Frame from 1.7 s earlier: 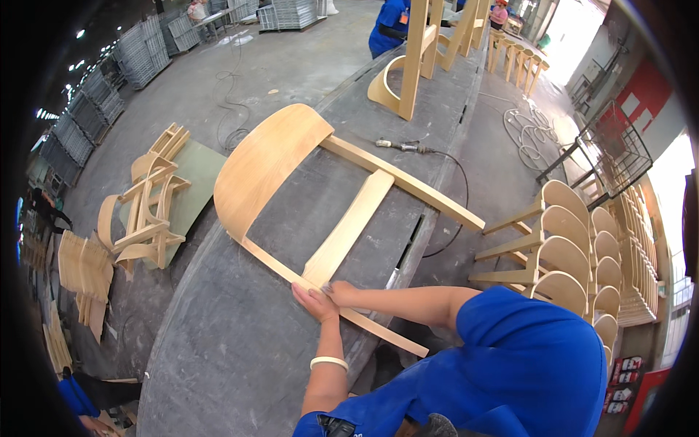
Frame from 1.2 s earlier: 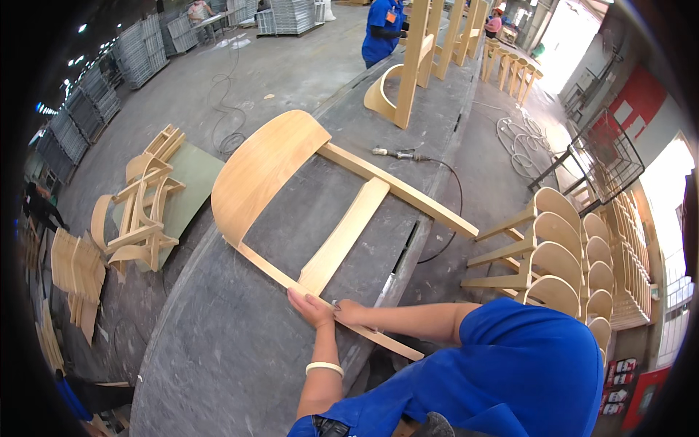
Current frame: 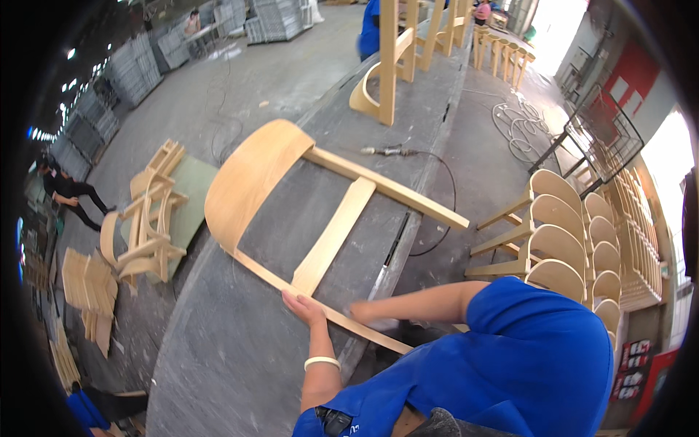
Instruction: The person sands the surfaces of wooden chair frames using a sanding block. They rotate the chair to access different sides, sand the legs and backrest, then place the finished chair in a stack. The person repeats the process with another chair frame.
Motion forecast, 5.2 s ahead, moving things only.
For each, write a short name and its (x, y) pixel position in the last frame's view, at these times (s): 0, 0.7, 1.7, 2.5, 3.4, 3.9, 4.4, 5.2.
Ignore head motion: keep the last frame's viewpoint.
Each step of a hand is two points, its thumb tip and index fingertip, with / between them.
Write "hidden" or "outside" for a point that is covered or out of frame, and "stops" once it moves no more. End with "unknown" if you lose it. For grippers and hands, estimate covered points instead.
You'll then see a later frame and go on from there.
wooden chair frame with curved backrest: (333, 235) (677, 225) (334, 230) (315, 239) (327, 240) (324, 246) (327, 244) (345, 130)
grey sandpaper piece: (349, 311) hidden (478, 292) (478, 289) (493, 287) (499, 269) (487, 229) (495, 197)
right hand: (348, 319)/(352, 314) (455, 289)/(458, 289) (475, 290)/(478, 293) (475, 291)/(479, 292) (495, 280)/(498, 281) (502, 265)/(506, 269) (484, 217)/(489, 222) (497, 185)/(498, 191)

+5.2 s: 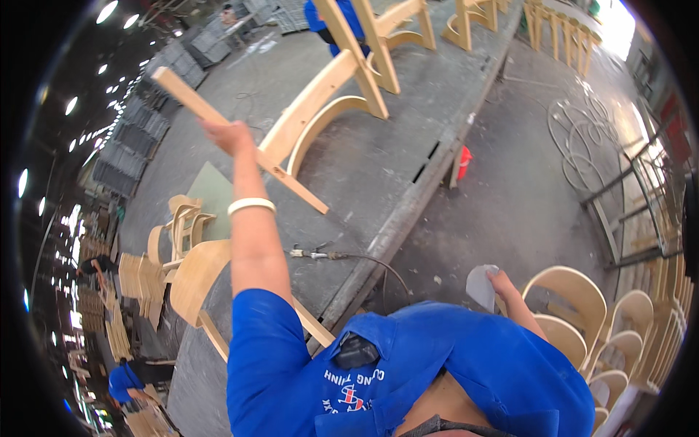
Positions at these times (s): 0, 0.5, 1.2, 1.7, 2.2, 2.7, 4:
grey sandpaper piece: (481, 286) (511, 277) (537, 222) (548, 190) (574, 163) hidden hidden
left hand: (235, 120)/(199, 119) (171, 80)/(144, 85) (360, 161)/(340, 152) (458, 166)/(453, 161) (488, 102)/(484, 100) (519, 85)/(516, 85) (569, 58)/(567, 59)
right hand: (487, 271)/(492, 274) (515, 265)/(522, 269) (539, 232)/(542, 234) (543, 187)/(548, 192) (569, 161)/(573, 168) (578, 165)/(580, 172) (612, 106)/(613, 111)

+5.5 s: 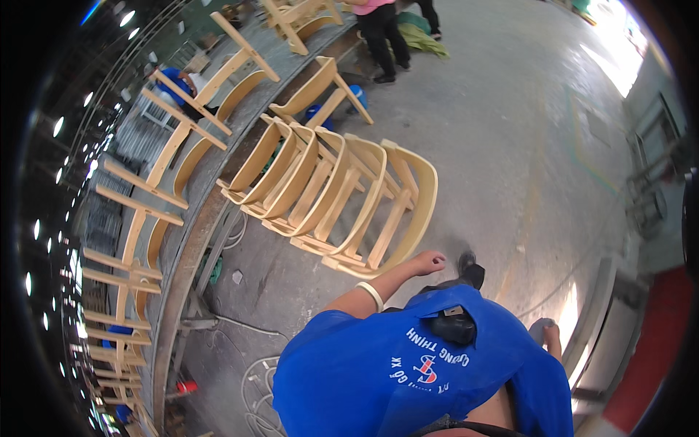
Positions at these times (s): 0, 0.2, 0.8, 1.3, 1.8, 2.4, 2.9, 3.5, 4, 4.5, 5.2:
grey sandpaper piece: (538, 331) (540, 284) (517, 152) (487, 81) (457, 57) (428, 37) (427, 40) (425, 43) (432, 46) (439, 49) (432, 51)
left hand: (443, 268)/(444, 259) (464, 226)/(462, 219) (451, 157)/(445, 156) (393, 119)/(389, 124) (334, 52)/(331, 55) (282, 29)/(272, 32) (282, 42)/(274, 44) (330, 20)/(324, 21) (337, 3)/(324, 1) (334, 2)/(326, 0) (328, 10)/(322, 9)
right hand: (541, 327)/(542, 325) (548, 294)/(547, 296) (557, 181)/(558, 183) (485, 85)/(488, 85) (463, 70)/(468, 71) (426, 39)/(431, 40) (438, 46)/(443, 49) (422, 43)/(430, 45) (443, 52)/(450, 54) (438, 48)/(444, 51) (431, 49)/(436, 52)

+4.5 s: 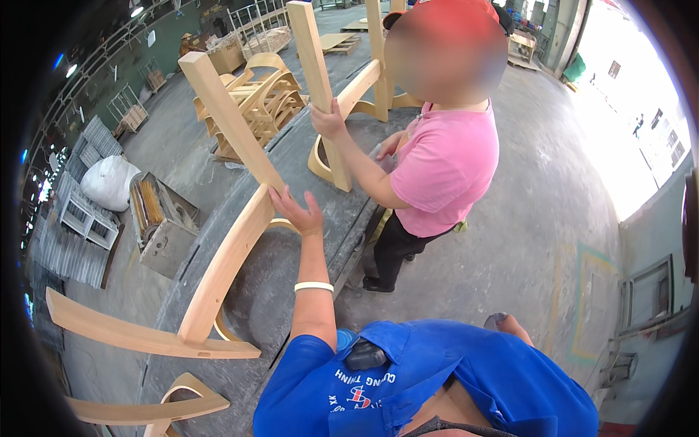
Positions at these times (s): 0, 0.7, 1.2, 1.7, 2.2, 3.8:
grey sandpaper piece: (495, 321) (480, 313) (482, 316) (483, 318) (488, 320) (486, 300)
wooden chair frame with curved backrest: (227, 260) (227, 260) (223, 258) (221, 238) (230, 233) (228, 243)
left hand: (308, 194)/(286, 187) (292, 223)/(276, 210) (236, 260)/(211, 252) (236, 230)/(213, 230) (244, 221)/(224, 223) (222, 316)/(194, 327)
right hand: (495, 324)/(499, 323) (480, 314)/(484, 314) (488, 322)/(491, 321) (484, 321)/(488, 319) (488, 325)/(494, 322) (483, 305)/(487, 299)

